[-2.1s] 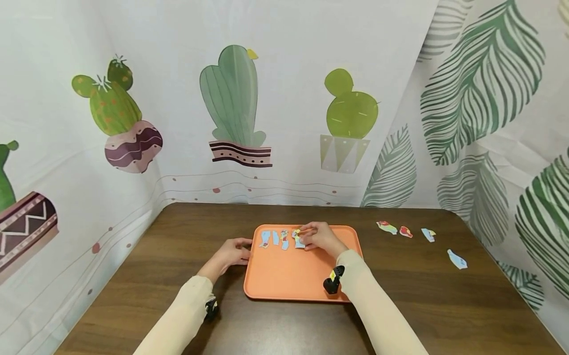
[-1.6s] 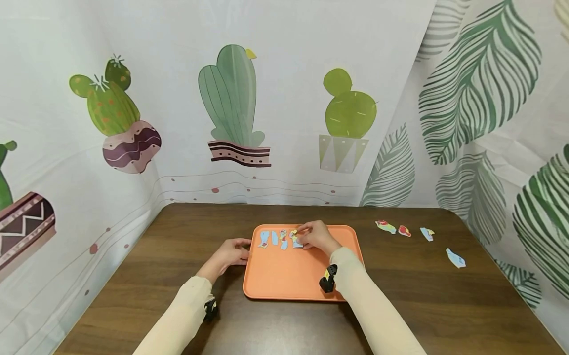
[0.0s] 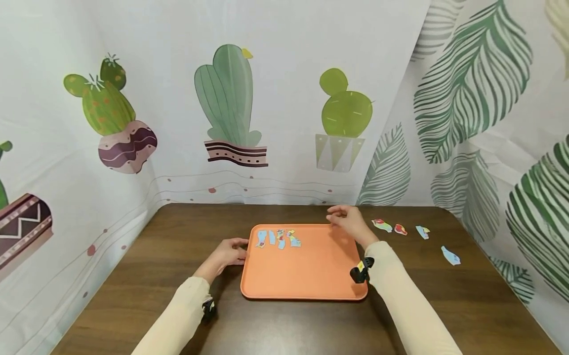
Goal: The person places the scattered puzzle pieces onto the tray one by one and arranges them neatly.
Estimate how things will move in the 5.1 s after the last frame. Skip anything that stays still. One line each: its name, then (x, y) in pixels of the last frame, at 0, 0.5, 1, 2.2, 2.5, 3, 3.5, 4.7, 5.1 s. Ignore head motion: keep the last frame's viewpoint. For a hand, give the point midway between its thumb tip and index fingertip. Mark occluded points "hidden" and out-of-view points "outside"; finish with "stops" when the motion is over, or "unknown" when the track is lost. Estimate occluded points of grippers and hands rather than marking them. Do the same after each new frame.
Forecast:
green and red puzzle piece: (382, 226) (382, 226) (382, 226) (376, 228) (376, 227) (370, 225) (352, 218) (309, 232) (305, 235)
right hand: (329, 214) (369, 213) (386, 218) (379, 231) (379, 230) (375, 225) (356, 217) (313, 231) (309, 233)

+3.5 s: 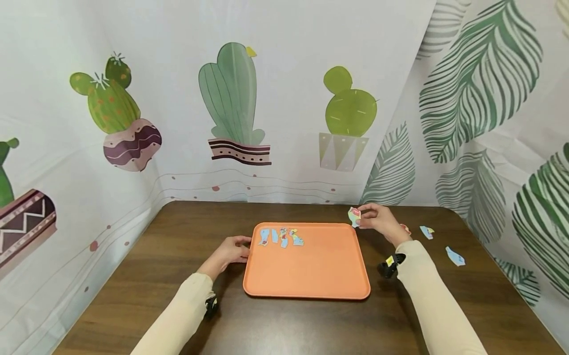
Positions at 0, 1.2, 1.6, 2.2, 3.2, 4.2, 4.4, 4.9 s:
green and red puzzle piece: (355, 217) (312, 231) (308, 234) stops
right hand: (359, 217) (316, 230) (312, 232) (311, 234) (322, 222) (397, 215) (407, 220) (410, 228)

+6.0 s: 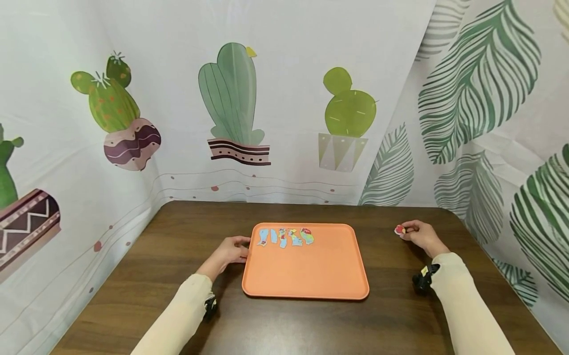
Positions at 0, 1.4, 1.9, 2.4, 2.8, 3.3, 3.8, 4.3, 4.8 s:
small red puzzle piece: (400, 230) (377, 216) (347, 215) (327, 218) (318, 227) (318, 232) stops
right hand: (404, 232) (383, 214) (352, 213) (332, 217) (324, 224) (322, 229) (322, 232) (330, 221) (371, 214)

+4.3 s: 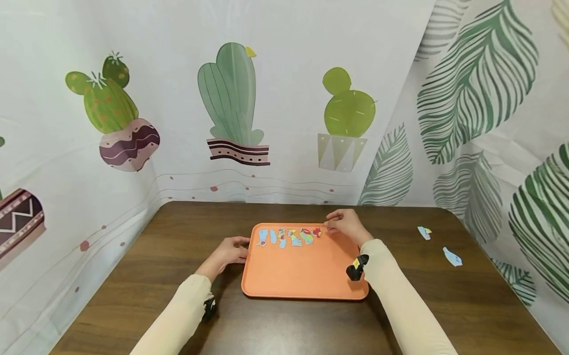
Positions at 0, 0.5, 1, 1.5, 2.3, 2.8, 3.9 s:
small blue puzzle piece with yellow spot: (424, 233) (424, 233) (424, 233) (424, 232) (423, 233) (422, 233) (378, 221)
right hand: (329, 222) (371, 215) (418, 216) (430, 228) (426, 234) (427, 232) (382, 220)

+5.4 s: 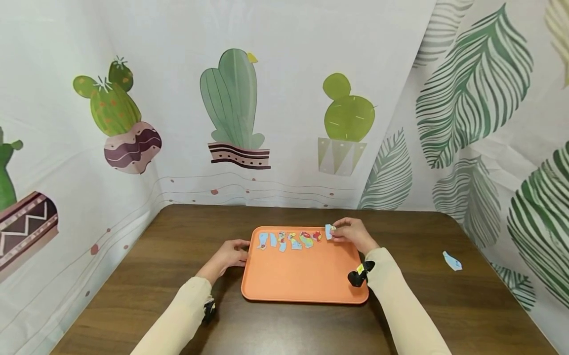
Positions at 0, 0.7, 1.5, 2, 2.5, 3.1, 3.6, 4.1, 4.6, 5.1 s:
long light blue puzzle piece: (453, 261) (453, 261) (453, 261) (453, 261) (453, 261) (453, 261) (444, 260) (443, 259) (442, 258) (427, 248)
right hand: (333, 230) (331, 234) (346, 223) (393, 226) (434, 235) (452, 252) (449, 259) (446, 259) (447, 255) (433, 245)

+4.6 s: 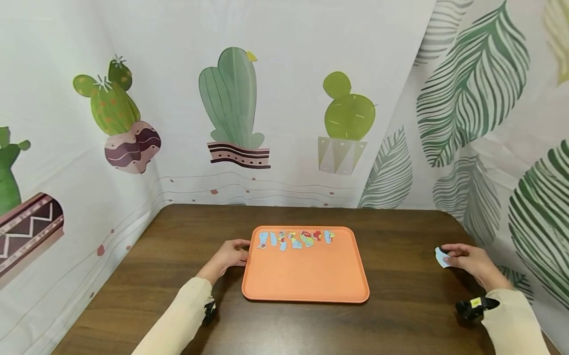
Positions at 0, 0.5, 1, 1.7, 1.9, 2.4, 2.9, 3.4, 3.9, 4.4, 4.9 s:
long light blue puzzle piece: (442, 257) (427, 247) (400, 239) (366, 233) (359, 233) (333, 235) (305, 238) (278, 246) (263, 254) (261, 257) (259, 258)
right hand: (447, 254) (433, 244) (404, 236) (369, 229) (362, 228) (339, 232) (310, 237) (282, 245) (267, 254) (263, 256) (261, 258)

